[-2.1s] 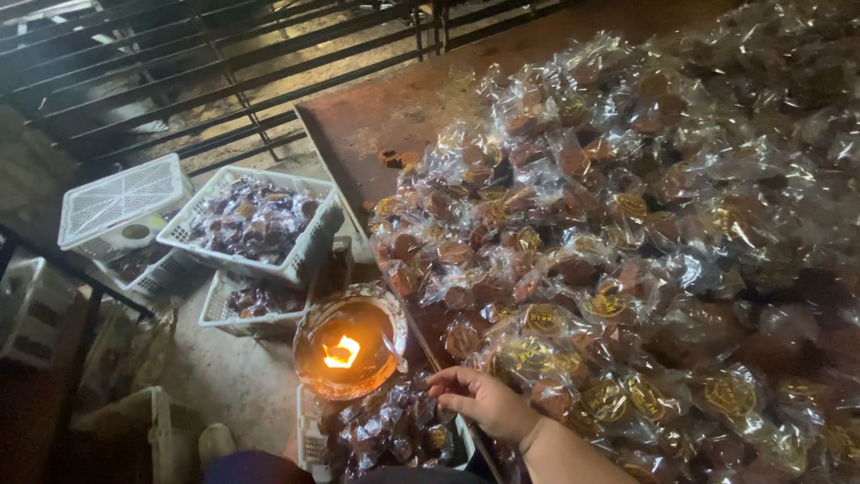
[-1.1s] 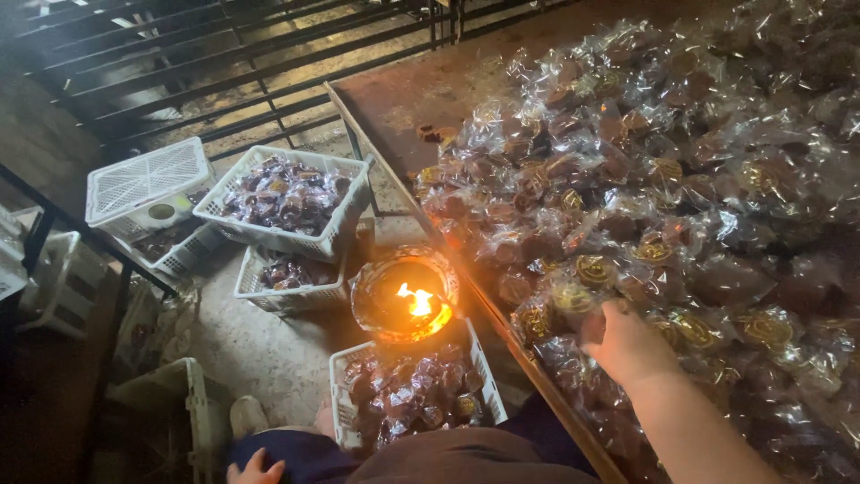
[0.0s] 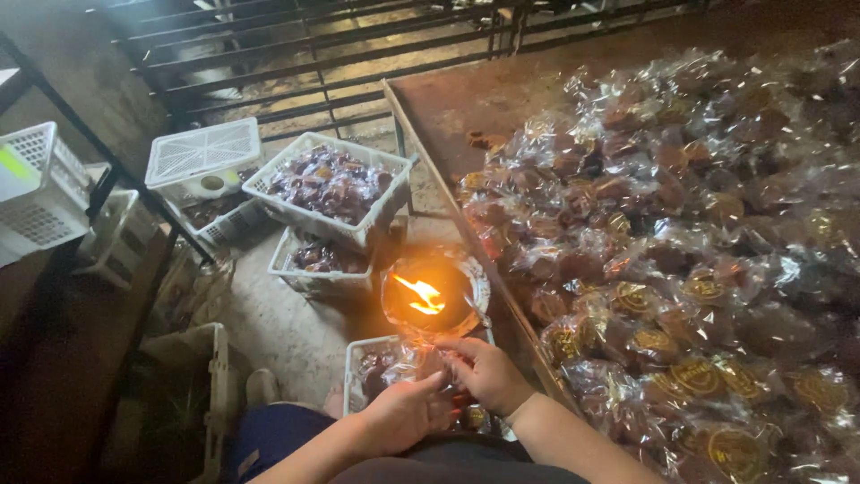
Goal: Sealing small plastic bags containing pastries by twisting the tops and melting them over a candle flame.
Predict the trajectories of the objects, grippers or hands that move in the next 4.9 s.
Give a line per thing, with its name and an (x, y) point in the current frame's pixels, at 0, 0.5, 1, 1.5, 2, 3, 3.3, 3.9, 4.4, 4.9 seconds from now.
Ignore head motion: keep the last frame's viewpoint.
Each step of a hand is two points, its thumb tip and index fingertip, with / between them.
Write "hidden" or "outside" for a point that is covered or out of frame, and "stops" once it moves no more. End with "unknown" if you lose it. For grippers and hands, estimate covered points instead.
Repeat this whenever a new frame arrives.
pastry in clear plastic bag: (430, 368) (438, 397) (438, 382) (445, 376) (447, 370) hidden hidden hidden hidden hidden
pastry in clear plastic bag: (566, 339) (566, 339) (566, 339) (566, 339) (566, 339) (563, 353) (533, 297) (432, 376) (443, 387) (437, 385)
left hand: (444, 373)/(463, 379) (434, 368)/(453, 372) (431, 362)/(439, 355) (421, 343)/(414, 329) (444, 381)/(441, 370) (430, 379)/(433, 369) (433, 371)/(439, 357) (444, 404)/(432, 352) (440, 372)/(439, 370) (421, 349)/(426, 346)
right hand: (448, 359)/(435, 346) (449, 365)/(438, 365) (450, 352)/(446, 359) (447, 352)/(439, 353) (447, 338)/(449, 357) (587, 355)/(554, 341) (525, 292)/(527, 284) (439, 382)/(440, 374) (444, 362)/(462, 307) (436, 375)/(428, 370)

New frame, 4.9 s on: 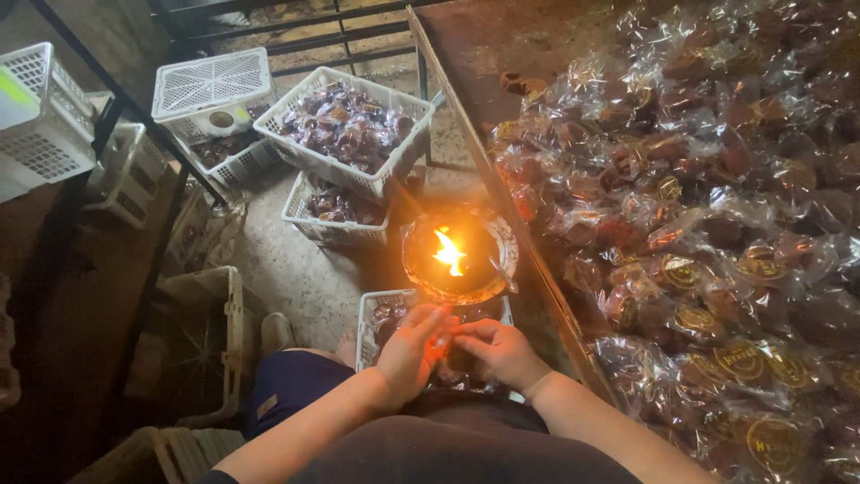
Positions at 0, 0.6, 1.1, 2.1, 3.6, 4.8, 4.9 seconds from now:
pastry in clear plastic bag: (458, 350) (477, 318) (465, 349) hidden hidden hidden hidden
pastry in clear plastic bag: (582, 273) (582, 273) (582, 273) (453, 334) (478, 309) hidden hidden
left hand: (444, 313)/(448, 310) (463, 335)/(457, 323) (456, 353)/(463, 335) (461, 351)/(453, 310) (439, 312)/(445, 312) (431, 352)/(423, 327) (433, 349)/(426, 328)
right hand: (458, 339)/(449, 334) (482, 301)/(476, 303) (479, 323)/(468, 313) (469, 361)/(463, 295) (479, 291)/(483, 293) (608, 297)/(614, 257) (621, 297)/(613, 264)

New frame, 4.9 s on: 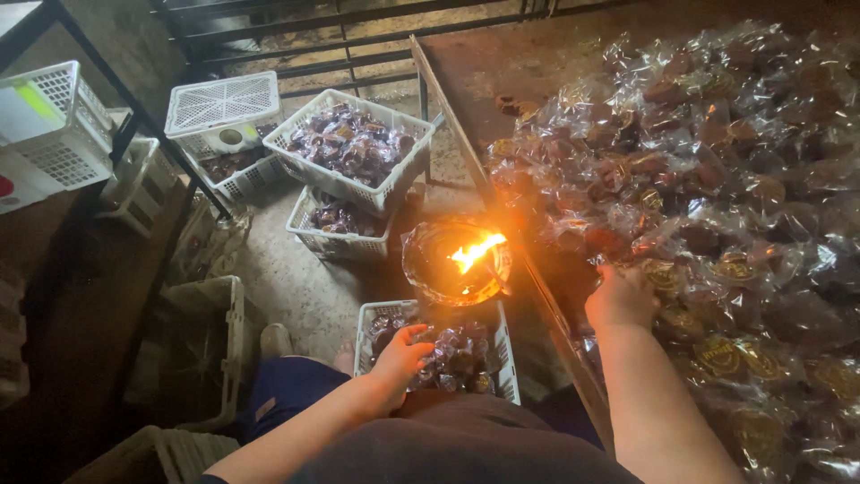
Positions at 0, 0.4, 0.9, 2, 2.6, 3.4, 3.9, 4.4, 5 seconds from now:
pastry in clear plastic bag: hidden (598, 277) (517, 302) (457, 350) (465, 352) (468, 309) (458, 353) hidden hidden
pastry in clear plastic bag: hidden hidden hidden (611, 283) (611, 283) (611, 283) (611, 283) (606, 281) (550, 275)
left hand: (431, 346)/(425, 328) (428, 345)/(427, 331) (441, 328)/(451, 323) (465, 356)/(474, 362) (455, 331)/(454, 334) (446, 329)/(444, 321) (441, 363)/(452, 343) (434, 350)/(429, 331) (438, 334)/(440, 326)
right hand: (607, 299)/(600, 269) (602, 298)/(588, 262) (514, 292)/(516, 258) (458, 335)/(456, 344) (465, 324)/(456, 326) (472, 294)/(466, 309) (461, 334)/(459, 328) (587, 292)/(608, 265) (527, 286)/(533, 273)

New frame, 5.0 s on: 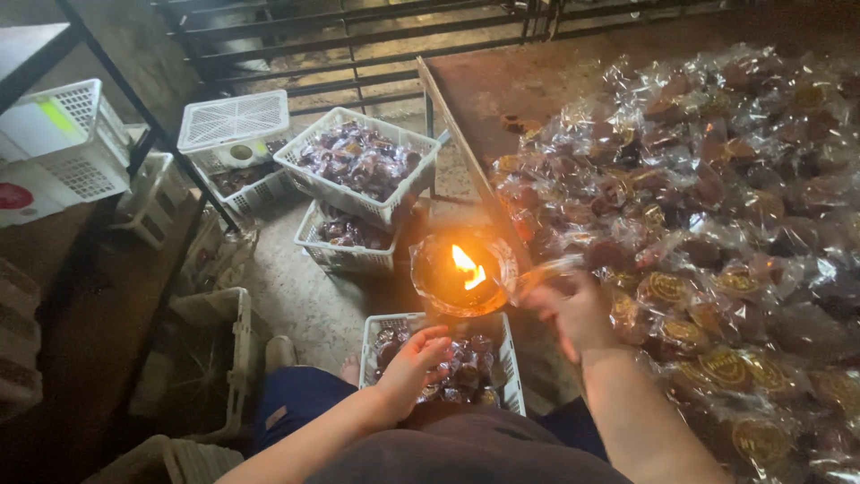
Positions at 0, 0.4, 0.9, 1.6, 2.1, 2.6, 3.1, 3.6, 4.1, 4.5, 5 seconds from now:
pastry in clear plastic bag: (555, 281) (466, 329) (468, 353) (466, 353) (484, 320) (473, 356) hidden hidden hidden hidden hidden
pastry in clear plastic bag: (629, 317) (629, 317) (629, 317) (629, 317) (629, 317) (629, 317) (600, 295) (572, 273) (462, 337) (467, 344) (469, 366)
left hand: (446, 340)/(447, 333) (456, 339)/(456, 321) (462, 338)/(462, 342) (441, 317)/(436, 321) (461, 336)/(461, 332) (455, 359)/(469, 344) (449, 357)/(448, 342) (452, 341)/(458, 336) (458, 351)/(455, 340) (482, 387)/(484, 370) (465, 356)/(474, 338)
right hand: (532, 292)/(538, 280) (485, 326)/(482, 303) (467, 339)/(463, 338) (463, 346)/(463, 351) (483, 304)/(478, 316) (466, 343)/(470, 334) (590, 300)/(613, 271) (546, 303)/(548, 282) (472, 367)/(469, 313) (466, 364)/(473, 324) (481, 340)/(472, 341)

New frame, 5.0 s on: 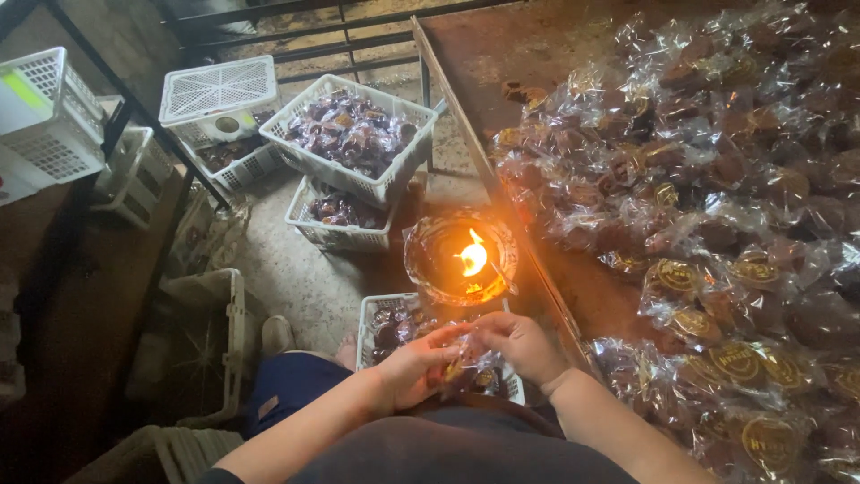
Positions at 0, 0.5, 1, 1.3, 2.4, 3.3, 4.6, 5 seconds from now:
pastry in clear plastic bag: (465, 359) (470, 356) (478, 329) (472, 315) hidden hidden hidden hidden
pastry in clear plastic bag: (675, 278) (675, 278) (675, 278) (675, 278) (675, 278) (671, 303) (460, 345) (472, 307)
left hand: (460, 349)/(470, 328) (465, 334)/(473, 338) (469, 335)/(470, 322) (464, 324)/(470, 330) (340, 354)/(332, 335) (305, 374)/(297, 366) (455, 323)/(453, 315) (458, 319)/(466, 315)
right hand: (477, 332)/(467, 333) (469, 332)/(474, 333) (488, 310)/(482, 313) (481, 311)/(470, 305) (490, 321)/(486, 317) (645, 299)/(656, 289) (465, 324)/(461, 325) (481, 295)/(482, 296)

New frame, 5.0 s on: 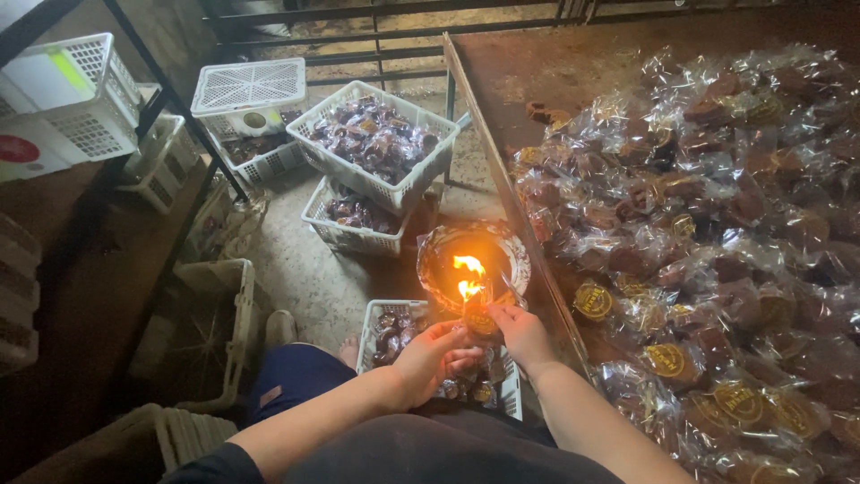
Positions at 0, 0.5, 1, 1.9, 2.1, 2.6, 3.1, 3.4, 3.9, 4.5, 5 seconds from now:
pastry in clear plastic bag: (481, 316) (473, 363) hidden hidden hidden hidden hidden hidden hidden hidden hidden
pastry in clear plastic bag: (593, 300) (593, 300) (586, 297) (453, 360) (463, 369) (475, 334) (477, 334) (465, 364) hidden hidden hidden
pastry in clear plastic bag: hidden hidden hidden (643, 313) (643, 313) (643, 313) (643, 313) (643, 313) (645, 313) (515, 322) (471, 371)
left hand: (468, 325)/(475, 324) (469, 370)/(459, 354) (442, 360)/(442, 348) (457, 347)/(447, 337) (460, 349)/(462, 352) (437, 315)/(437, 307) (467, 354)/(465, 338) (448, 356)/(459, 349) (454, 368)/(458, 347) (446, 337)/(459, 328) (461, 348)/(463, 353)
right hand: (491, 305)/(491, 307) (464, 337)/(470, 335) (568, 292)/(561, 295) (461, 337)/(460, 344) (467, 338)/(473, 331) (478, 318)/(469, 320) (484, 314)/(473, 318) (464, 343)/(471, 337) (597, 312)/(623, 284) (485, 324)/(488, 298) (468, 340)/(462, 348)

